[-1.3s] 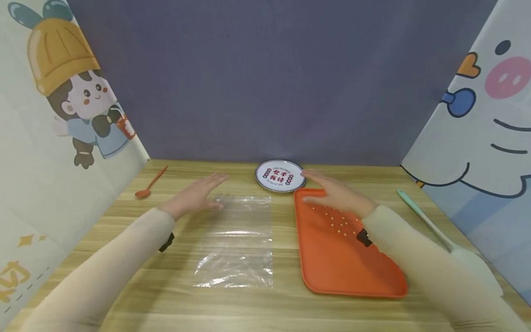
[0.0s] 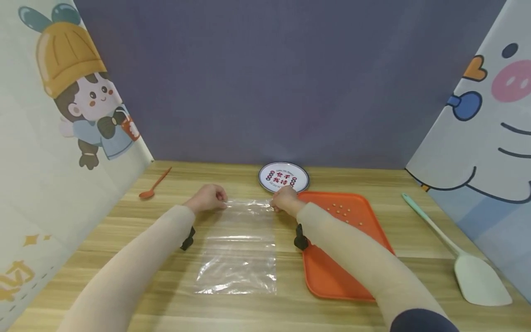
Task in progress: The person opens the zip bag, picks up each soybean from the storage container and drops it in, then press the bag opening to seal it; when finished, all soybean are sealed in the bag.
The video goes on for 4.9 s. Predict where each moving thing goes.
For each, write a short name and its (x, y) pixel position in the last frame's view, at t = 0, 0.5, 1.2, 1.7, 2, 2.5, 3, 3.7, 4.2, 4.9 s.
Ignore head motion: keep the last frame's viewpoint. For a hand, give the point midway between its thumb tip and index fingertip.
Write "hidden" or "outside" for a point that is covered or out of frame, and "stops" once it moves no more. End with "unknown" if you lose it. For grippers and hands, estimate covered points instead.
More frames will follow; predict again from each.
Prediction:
clear plastic zip bag: (240, 245) (247, 231) (257, 222) (258, 227) (258, 227) (257, 228) (260, 228) (257, 232) stops
left hand: (226, 206) (229, 191) (235, 183) (237, 194) (238, 193) (241, 193) (264, 196) (266, 195) (265, 197) (265, 200)
right hand: (273, 205) (278, 191) (291, 185) (288, 194) (271, 192) (268, 194) (266, 195) (268, 195) (266, 197) (273, 192)

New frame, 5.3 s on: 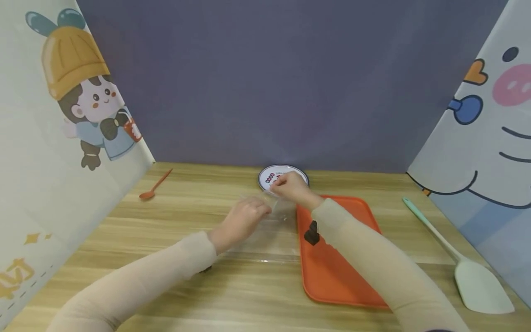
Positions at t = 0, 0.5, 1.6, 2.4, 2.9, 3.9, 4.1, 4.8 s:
left hand: (270, 213) (276, 225) (265, 212) (264, 207) (248, 207) (253, 212) stops
right hand: (275, 190) (274, 186) (281, 202) (288, 200) (290, 205) (317, 196) (322, 206) (318, 216)

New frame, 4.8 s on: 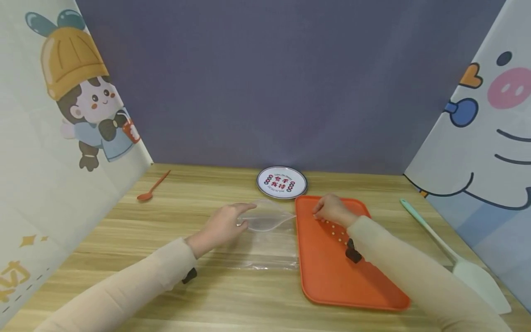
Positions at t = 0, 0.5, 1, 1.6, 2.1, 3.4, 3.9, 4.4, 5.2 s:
soybean: (315, 217) (310, 207) (284, 199) (270, 201) hidden hidden hidden hidden hidden
soybean: hidden hidden hidden hidden hidden (339, 211) (339, 212) (336, 203) (293, 196)
right hand: (317, 217) (311, 206) (286, 200) (271, 201) (287, 194) (342, 211) (341, 212) (337, 202) (296, 196)

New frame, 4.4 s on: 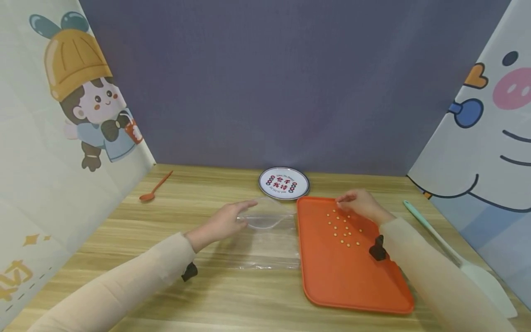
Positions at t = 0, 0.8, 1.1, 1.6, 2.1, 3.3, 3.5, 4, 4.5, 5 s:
soybean: (338, 204) (295, 197) (279, 200) hidden hidden hidden hidden hidden hidden hidden
soybean: (334, 211) (334, 211) (334, 211) (334, 211) (334, 211) (334, 211) (334, 210) (336, 203) (322, 196) (290, 201)
right hand: (340, 204) (297, 197) (281, 201) (275, 201) (302, 194) (337, 210) (336, 211) (338, 204) (324, 196) (292, 202)

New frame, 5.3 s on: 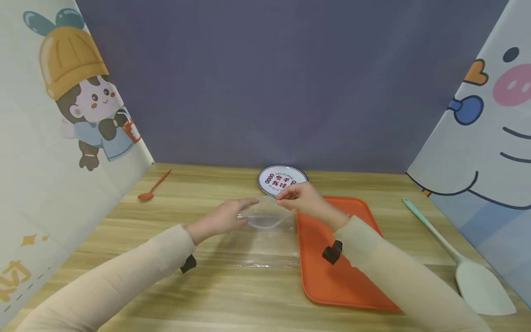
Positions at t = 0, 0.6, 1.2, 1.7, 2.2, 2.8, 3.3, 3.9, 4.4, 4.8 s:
soybean: (348, 215) (348, 215) (348, 215) (348, 215) (349, 217) (337, 202) (298, 198) (271, 200) hidden hidden
right hand: (280, 203) (296, 198) (336, 199) (353, 214) (351, 217) (339, 203) (300, 199) (272, 201) (294, 198) (322, 199)

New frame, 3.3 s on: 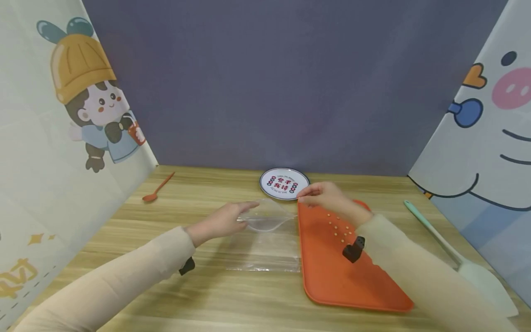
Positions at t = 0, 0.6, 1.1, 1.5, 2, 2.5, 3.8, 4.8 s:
soybean: (299, 199) (272, 201) hidden hidden hidden hidden hidden hidden
soybean: (338, 217) (338, 217) (338, 217) (338, 217) (338, 217) (339, 219) (306, 198) hidden
right hand: (301, 200) (273, 202) (295, 199) (323, 200) (340, 209) (341, 220) (308, 199) (284, 200)

